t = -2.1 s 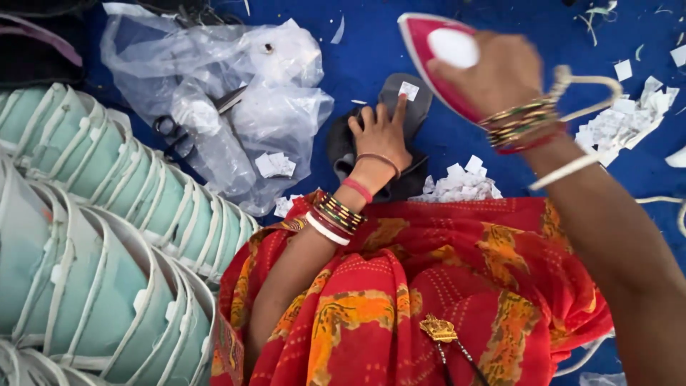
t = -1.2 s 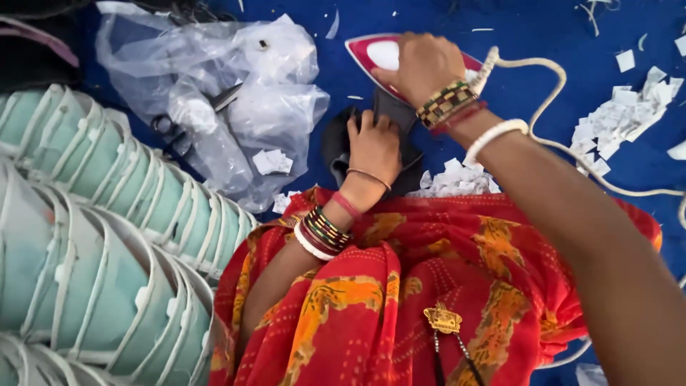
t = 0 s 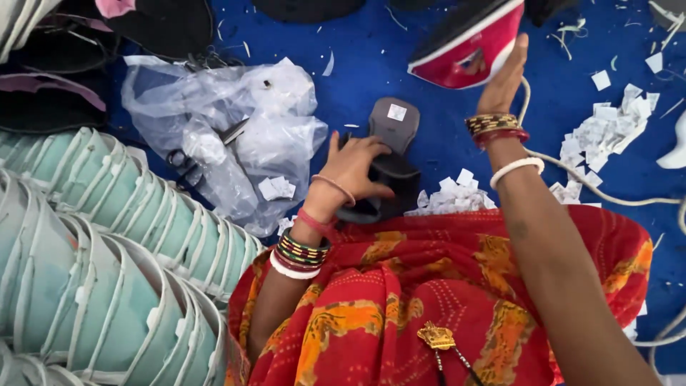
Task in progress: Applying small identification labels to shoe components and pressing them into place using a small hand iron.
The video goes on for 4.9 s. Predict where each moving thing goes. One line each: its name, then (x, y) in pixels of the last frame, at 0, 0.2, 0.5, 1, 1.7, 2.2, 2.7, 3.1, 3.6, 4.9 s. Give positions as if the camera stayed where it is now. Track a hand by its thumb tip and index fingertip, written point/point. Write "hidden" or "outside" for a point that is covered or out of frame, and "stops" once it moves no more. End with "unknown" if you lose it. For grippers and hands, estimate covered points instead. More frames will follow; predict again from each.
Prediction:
pink and white hand iron: (472, 45) (458, 52) stops
black shoe upper with grey tongue: (381, 166) (379, 172) (377, 193) hidden hidden hidden hidden hidden hidden hidden
black shoe upper with grey tongue: (549, 10) (549, 10) (549, 10) (549, 10) (617, 39) (376, 136) (356, 157) (361, 165) (350, 165) (348, 165)
small white label: hidden hidden hidden hidden hidden hidden hidden (475, 171) (385, 135) (374, 124)
left hand: (393, 199)/(386, 153) (380, 162)/(387, 152) (386, 156)/(388, 130) (365, 132)/(370, 99) (378, 149)/(359, 78) (369, 139)/(359, 105) (391, 178)/(395, 151) (392, 181)/(384, 137) (391, 173)/(378, 151) (390, 169)/(371, 127)
right hand: (524, 40)/(497, 35) (526, 47)/(506, 47) (402, 177)/(409, 154) outside (562, 165)/(572, 150) (369, 178)/(369, 128) (438, 151)/(423, 138) (470, 174)/(469, 161) (389, 128)/(385, 124) (380, 120)/(381, 115)

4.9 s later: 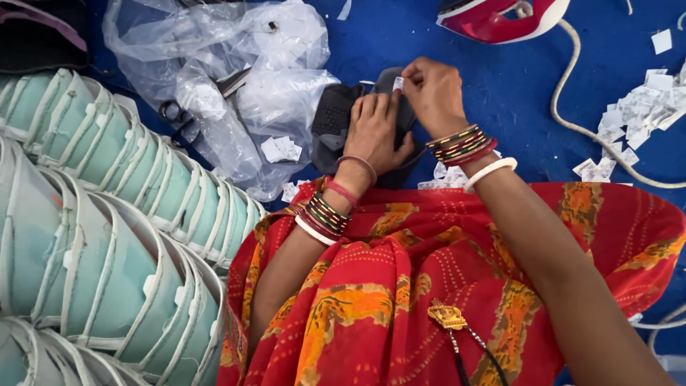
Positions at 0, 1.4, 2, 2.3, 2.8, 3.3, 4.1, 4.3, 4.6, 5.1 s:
pink and white hand iron: (504, 17) (417, 58) (430, 98) (417, 68) (547, 13) (546, 7) stops
black shoe upper with grey tongue: (364, 129) (358, 132) (356, 134) (359, 128) (368, 131) (397, 143) hidden hidden hidden hidden
black shoe upper with grey eyelet trim: outside outside outside outside outside outside outside outside (348, 64) (340, 124)
left hand: (411, 136)/(395, 87) (403, 136)/(389, 122) (399, 133)/(391, 122) (398, 131)/(389, 125) (413, 164)/(395, 118) (398, 140)/(404, 121) (312, 48)/(311, 4) (287, 38)/outside (266, 43)/outside (315, 46)/(312, 42)
right hand: (404, 80)/(406, 74) (379, 69)/(412, 48) (395, 101)/(424, 80) (379, 79)/(415, 57) (614, 16)/(575, 10) (456, 127)/(450, 109) outside outside (412, 16)/(405, 33) (381, 147)/(399, 82)

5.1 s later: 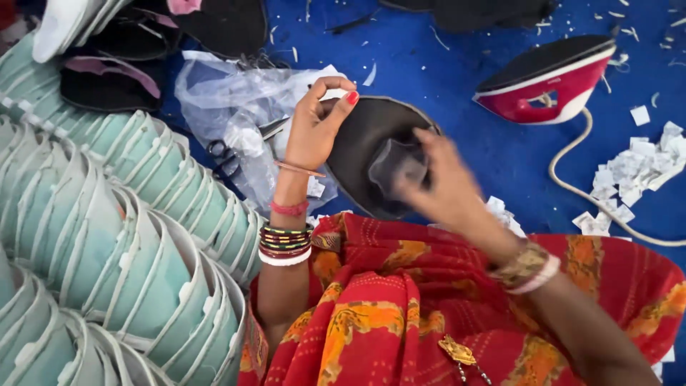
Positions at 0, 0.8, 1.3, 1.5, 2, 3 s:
pink and white hand iron: (549, 81) (549, 81) (549, 81) (549, 81) (549, 81) (512, 87)
black shoe upper with grey eyelet trim: (384, 157) (413, 167) (413, 170) (412, 172) (408, 173) (407, 172)
small white label: hidden hidden (495, 190) (462, 156) (437, 134) (434, 131)
left hand: (354, 96)/(351, 93) (421, 171)/(431, 156) (418, 170)/(426, 155) (416, 175)/(425, 160) (421, 170)/(434, 137) (419, 168)/(429, 136)
right hand: (402, 183)/(421, 130) (497, 174)/(489, 171) (499, 190)/(500, 183) (466, 164)/(457, 152) (438, 129)/(440, 124) (516, 81)/(530, 73)

